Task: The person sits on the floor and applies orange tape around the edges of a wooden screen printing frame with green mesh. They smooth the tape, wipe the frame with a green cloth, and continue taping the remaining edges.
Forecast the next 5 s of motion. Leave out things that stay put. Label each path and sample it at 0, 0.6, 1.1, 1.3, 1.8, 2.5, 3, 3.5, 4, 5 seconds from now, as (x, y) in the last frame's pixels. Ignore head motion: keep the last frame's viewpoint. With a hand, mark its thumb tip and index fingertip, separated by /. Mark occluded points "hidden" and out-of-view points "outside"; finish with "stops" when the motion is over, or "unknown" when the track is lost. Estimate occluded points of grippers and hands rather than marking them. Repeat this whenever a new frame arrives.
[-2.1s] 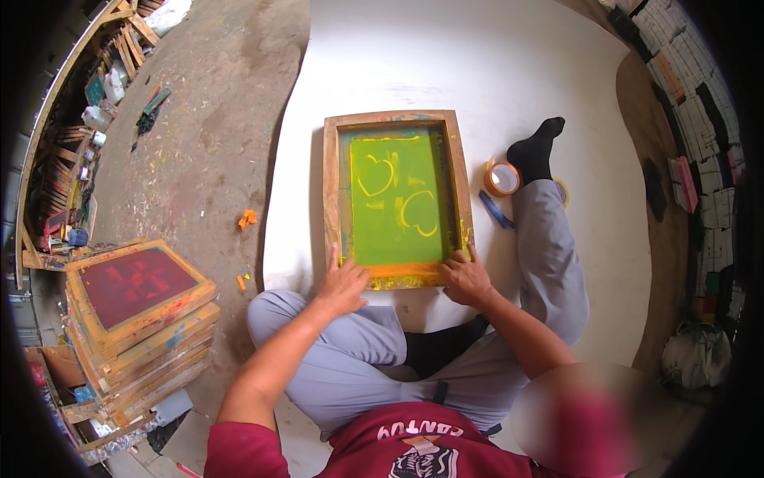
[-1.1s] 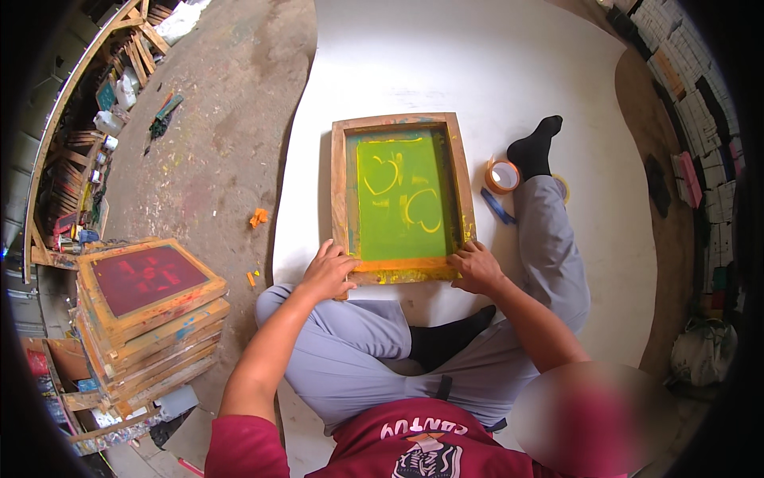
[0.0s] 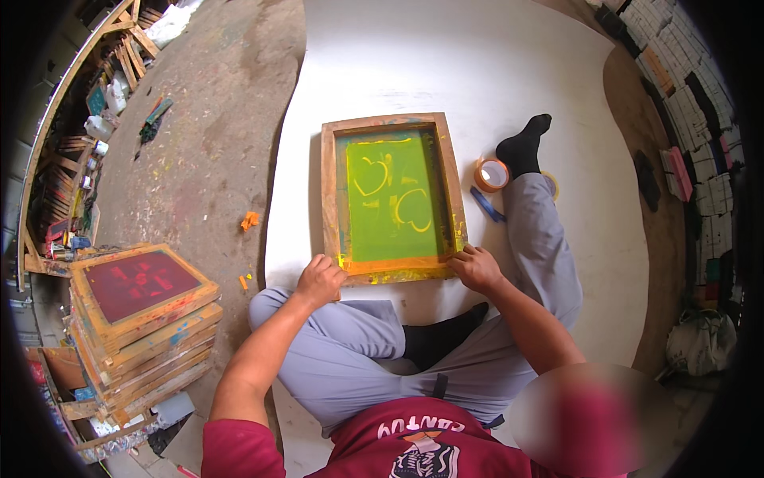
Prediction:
left hand: (341, 278)/(343, 277) (348, 286)/(341, 269) (357, 292)/(340, 274) (357, 294)/(339, 275) (350, 288)/(342, 272) (343, 289)/(343, 285) (351, 302)/(343, 283) (369, 299)/(362, 271) (387, 313)/(375, 274) (384, 314)/(360, 280)
right hand: (457, 268)/(452, 265) (458, 269)/(450, 264) (459, 270)/(451, 265) (458, 272)/(451, 266) (457, 271)/(451, 266) (460, 274)/(453, 268) (464, 278)/(456, 267) (414, 292)/(412, 261) (406, 306)/(412, 269) (422, 298)/(435, 264)

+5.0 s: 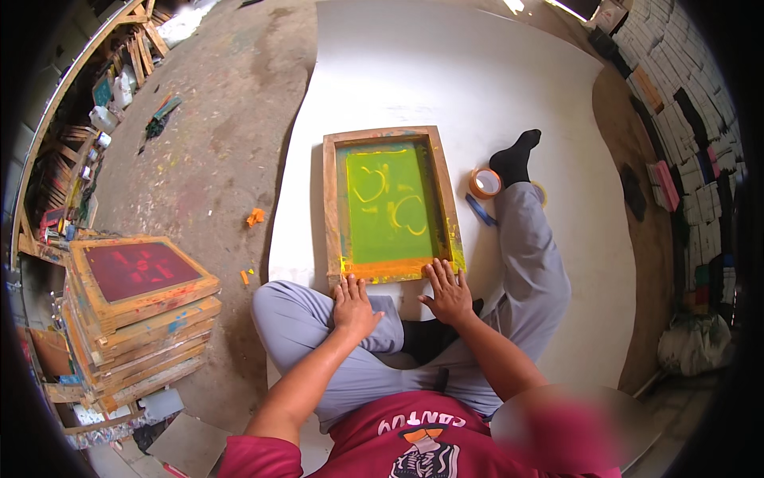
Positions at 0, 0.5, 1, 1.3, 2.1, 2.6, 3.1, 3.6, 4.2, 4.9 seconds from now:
left hand: (381, 312)/(359, 279) (359, 302)/(337, 279) (352, 298)/(335, 289) (349, 300)/(335, 290) (353, 289)/(341, 268) (376, 297)/(370, 281) (376, 299)/(370, 280) (376, 296)/(372, 280) (371, 293)/(368, 280) (334, 259)/(324, 250)
right hand: (419, 297)/(431, 265) (373, 301)/(359, 274) (358, 303)/(349, 278) (353, 293)/(349, 272) (372, 289)/(366, 277) (438, 286)/(437, 279) (409, 287)/(411, 271) (443, 258)/(446, 251) (442, 259)/(447, 254) (355, 275)/(362, 278)

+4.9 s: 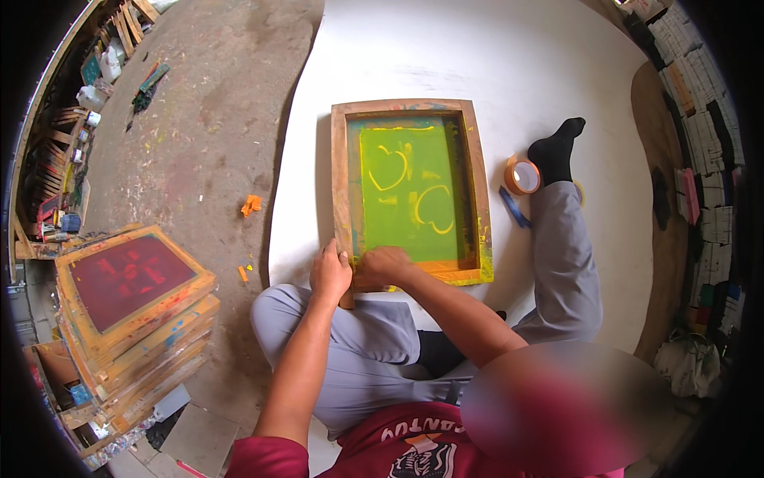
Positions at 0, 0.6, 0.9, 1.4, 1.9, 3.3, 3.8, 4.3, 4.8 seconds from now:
wooden screen printing frame with green mesh: (411, 192) (409, 198) (409, 192) (400, 183) (395, 184) (392, 191) stops
left hand: (344, 253)/(332, 241) (357, 266)/(333, 246) (350, 257)/(330, 237) (321, 204)/(300, 179) (344, 239)/(319, 242) (320, 219)/(300, 209) (339, 216)/(317, 190) (343, 214)/(320, 187) (343, 221)/(314, 200)
right hand: (367, 272)/(374, 274) (437, 231)/(449, 207) (472, 212)/(493, 181) (447, 233)/(450, 214) (465, 212)/(456, 197) (402, 262)/(415, 237) (320, 193)/(317, 168) (317, 176)/(311, 157) (325, 191)/(327, 164)

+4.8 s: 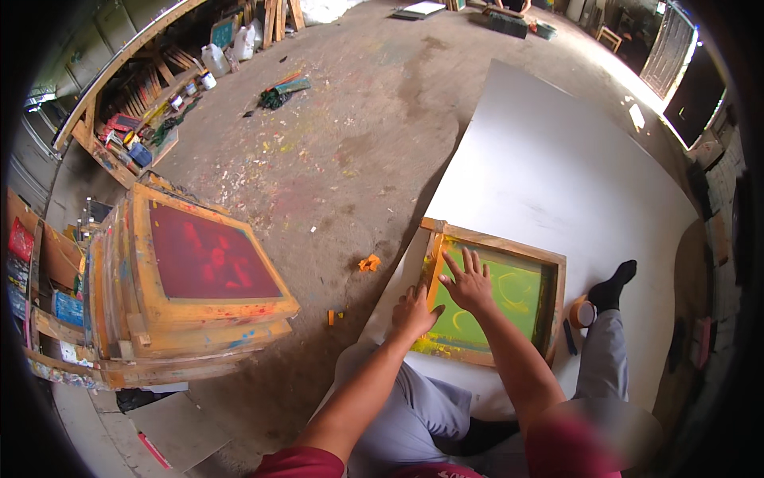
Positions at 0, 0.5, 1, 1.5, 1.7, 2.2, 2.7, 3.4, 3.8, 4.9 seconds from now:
dark green cloth: (271, 99) (271, 99) (271, 99) (271, 99) (271, 99) (271, 99) (271, 99) (284, 96) (313, 104) (373, 174)
left hand: (443, 307)/(423, 280) (457, 323)/(443, 303) (449, 254)/(435, 243) (365, 219)/(346, 209) (341, 211)/(322, 203) (296, 177)/(279, 171) (304, 185)/(286, 177) (306, 189)/(288, 180) (299, 183)/(281, 173) (332, 165)/(346, 157)
right hand: (440, 277)/(447, 255) (479, 321)/(493, 300) (451, 258)/(459, 235) (365, 221)/(373, 194) (362, 223)/(369, 192) (374, 238)/(384, 206) (289, 127)/(286, 119) (295, 93)/(292, 95) (331, 93)/(324, 94) (357, 184)/(362, 166)

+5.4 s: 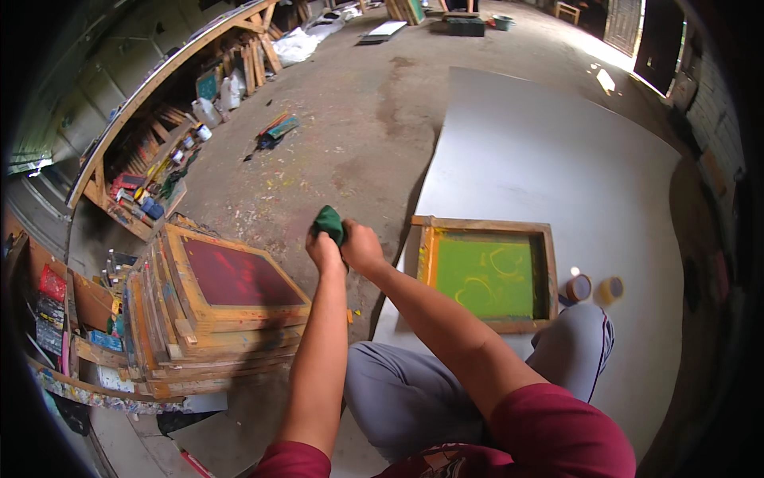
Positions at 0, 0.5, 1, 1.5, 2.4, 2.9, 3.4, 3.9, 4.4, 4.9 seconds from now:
dark green cloth: (328, 223) (394, 207) (467, 261) (438, 273) (447, 263) (449, 290) (429, 256) (451, 297) (443, 288) (461, 300)
left hand: (327, 224)/(330, 215) (398, 201)/(419, 195) (401, 290)/(397, 286) (421, 309)/(411, 290) (421, 310)/(411, 292) (408, 294)/(409, 308) (406, 292)/(408, 309) (399, 288)/(411, 295) (416, 301)/(409, 294) (420, 302)/(412, 294)
right hand: (344, 236)/(342, 229) (398, 211)/(394, 196) (464, 211)/(468, 217) (423, 254)/(426, 250) (424, 247)/(424, 244) (421, 287)/(422, 285) (424, 250)/(426, 249) (426, 307)/(424, 305) (441, 279)/(444, 273) (436, 295)/(433, 292)

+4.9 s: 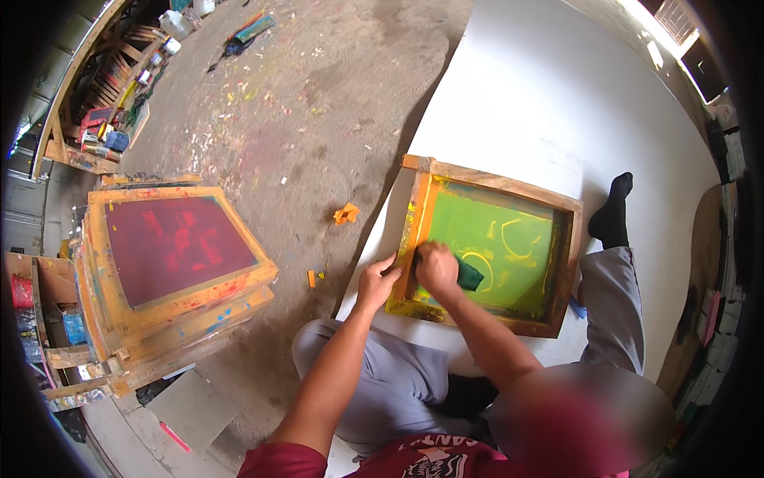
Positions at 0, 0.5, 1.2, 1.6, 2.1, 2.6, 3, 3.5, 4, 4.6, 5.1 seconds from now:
dark green cloth: (454, 271) (460, 285) (460, 283) (454, 276) (465, 233) (461, 233) (462, 237) (467, 266) (466, 260) (460, 273) (470, 234)
right hand: (424, 259)/(421, 255) (423, 287)/(414, 283) (426, 297)/(413, 296) (428, 261)/(419, 256) (437, 201)/(431, 192) (436, 201)/(432, 194) (435, 202)/(432, 194) (424, 260)/(423, 258) (423, 262)/(424, 262) (415, 290)/(409, 289) (433, 209)/(429, 206)

